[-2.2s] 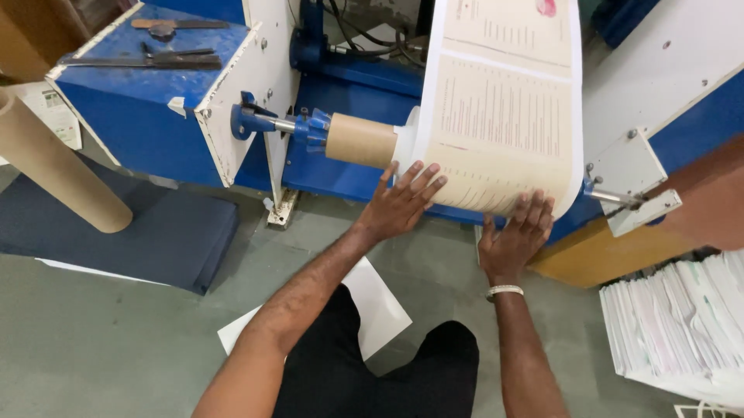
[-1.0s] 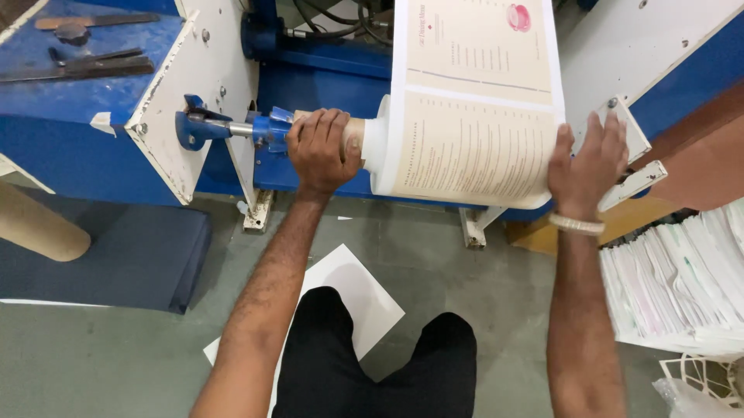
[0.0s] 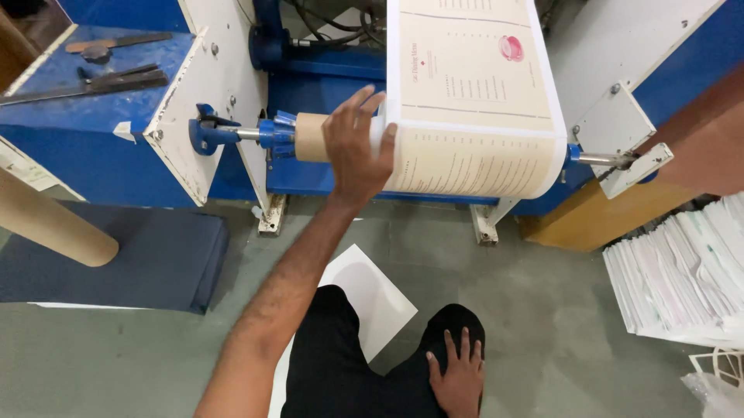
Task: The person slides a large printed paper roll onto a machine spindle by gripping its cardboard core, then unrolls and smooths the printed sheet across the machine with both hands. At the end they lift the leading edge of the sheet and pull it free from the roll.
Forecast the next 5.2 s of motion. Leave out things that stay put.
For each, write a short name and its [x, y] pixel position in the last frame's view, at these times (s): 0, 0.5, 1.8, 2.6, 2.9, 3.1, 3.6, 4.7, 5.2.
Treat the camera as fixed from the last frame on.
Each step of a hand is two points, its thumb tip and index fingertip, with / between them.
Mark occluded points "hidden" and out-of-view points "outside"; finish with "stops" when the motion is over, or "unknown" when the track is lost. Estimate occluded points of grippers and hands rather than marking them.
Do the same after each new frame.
printed paper roll on cardboard core: [468, 149] [470, 151] [476, 158] [476, 159] [468, 158] [470, 160] [465, 154] [463, 160] [448, 154]
left hand: [393, 127]/[380, 94] [452, 163]/[441, 115] [450, 149]/[436, 108] [437, 193]/[433, 158] [431, 188]/[431, 159] [453, 123]/[443, 75] [462, 149]/[447, 108] [418, 168]/[417, 150] [360, 108]/[345, 104]
right hand: [432, 353]/[451, 331] [429, 353]/[447, 330] [430, 355]/[449, 333] [443, 336]/[464, 314] [514, 182]/[552, 157] [502, 117]/[545, 79] [492, 149]/[524, 116] [483, 195]/[522, 166] [504, 135]/[547, 98]

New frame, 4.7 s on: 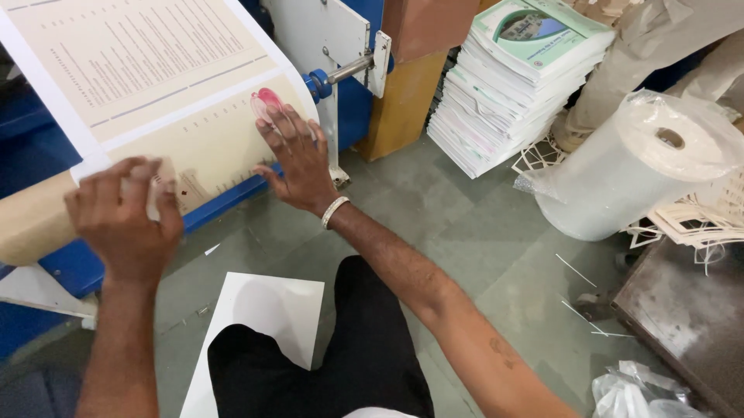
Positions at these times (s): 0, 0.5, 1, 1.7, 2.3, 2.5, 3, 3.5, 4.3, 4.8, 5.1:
printed paper roll on cardboard core: [203, 151] [199, 151] [202, 141] [202, 131] [210, 130] [203, 132] [200, 133] [203, 133] [209, 140] [214, 136] [220, 132]
left hand: [161, 189]/[149, 171] [59, 165]/[41, 171] [65, 192]/[40, 185] [24, 159]/[20, 183] [24, 167]/[31, 192] [20, 175]/[27, 196] [30, 178]/[16, 189] [37, 178]/[37, 198] [61, 205]/[29, 191] outside [32, 159]/[26, 173]
right hand: [254, 168]/[260, 121] [222, 102]/[227, 45] [233, 144]/[230, 93] [256, 177]/[261, 133] [332, 268]/[343, 253] [332, 269]/[341, 255] [334, 268]/[343, 255] [334, 268]/[345, 256] stops

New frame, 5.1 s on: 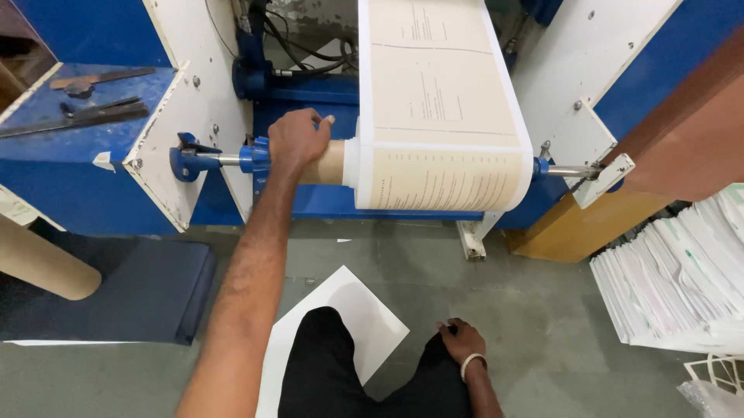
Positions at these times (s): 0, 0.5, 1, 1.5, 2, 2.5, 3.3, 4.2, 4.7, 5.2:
left hand: [331, 121]/[319, 126] [331, 131]/[311, 149] [323, 147]/[318, 143] [323, 160]/[317, 141] [323, 163]/[314, 143] [323, 129]/[304, 145] [319, 154]/[311, 139] [324, 166]/[313, 140] [398, 147]/[385, 113] [398, 182]/[394, 151]
right hand: [438, 323]/[451, 322] [437, 323]/[449, 322] [436, 322]/[447, 320] [438, 322]/[449, 320] [436, 323]/[448, 320] [443, 301]/[452, 289] [434, 129]/[462, 95] [431, 164]/[460, 131] [431, 195]/[463, 159] [434, 221]/[462, 194]

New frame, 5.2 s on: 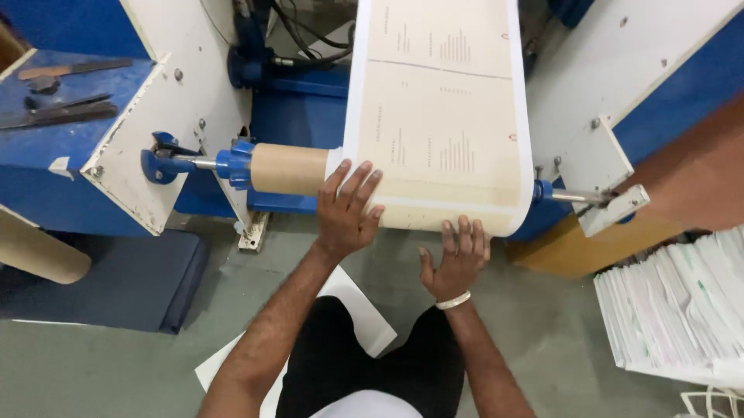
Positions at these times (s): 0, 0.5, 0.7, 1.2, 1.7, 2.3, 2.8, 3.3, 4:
printed paper roll on cardboard core: [432, 183] [422, 199] [423, 191] [434, 186] [435, 189] [434, 187] [438, 186] [434, 188] [435, 193]
left hand: [383, 211]/[380, 180] [392, 170]/[382, 126] [394, 184]/[382, 143] [395, 214]/[389, 180] [390, 230]/[390, 204] [369, 281]/[375, 259] [411, 174]/[399, 132] [405, 214]/[395, 176] [405, 155]/[395, 109]
right hand: [422, 251]/[453, 228] [456, 188]/[484, 156] [448, 197]/[477, 164] [451, 223]/[488, 193] [485, 202]/[504, 180] [465, 216]/[493, 186] [476, 175]/[504, 146] [465, 217]/[498, 185] [473, 168]/[509, 135]

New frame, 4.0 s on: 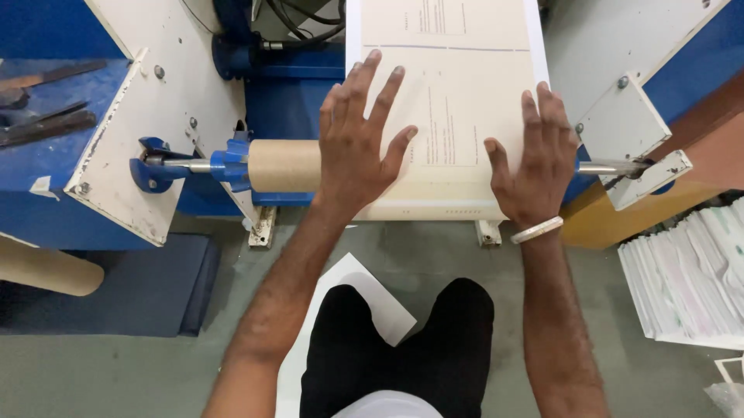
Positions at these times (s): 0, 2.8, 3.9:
printed paper roll on cardboard core: [448, 170] [430, 171] [443, 174]
left hand: [411, 130]/[397, 76] [389, 204]/[404, 210] [393, 184]/[386, 151]
right hand: [489, 138]/[530, 96] [462, 189]/[506, 142] [482, 168]/[526, 126]

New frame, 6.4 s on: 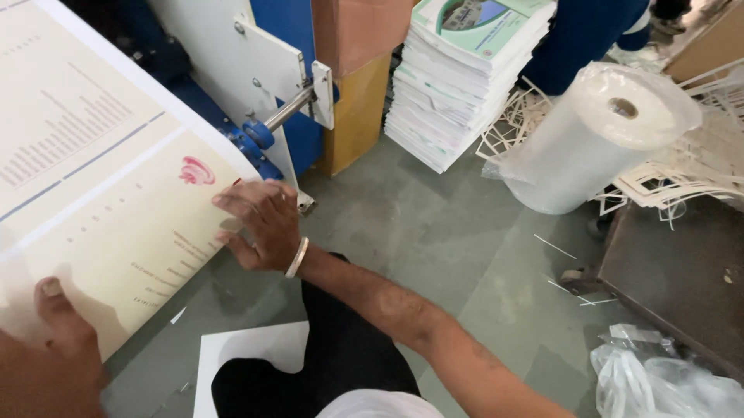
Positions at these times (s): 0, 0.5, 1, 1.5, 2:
printed paper roll on cardboard core: [116, 238] [115, 232] [124, 230] [115, 243] [82, 246]
right hand: [210, 237]/[212, 195] [160, 194]/[157, 128] [205, 228]/[203, 178] [148, 206]/[133, 144] [185, 234]/[181, 173]

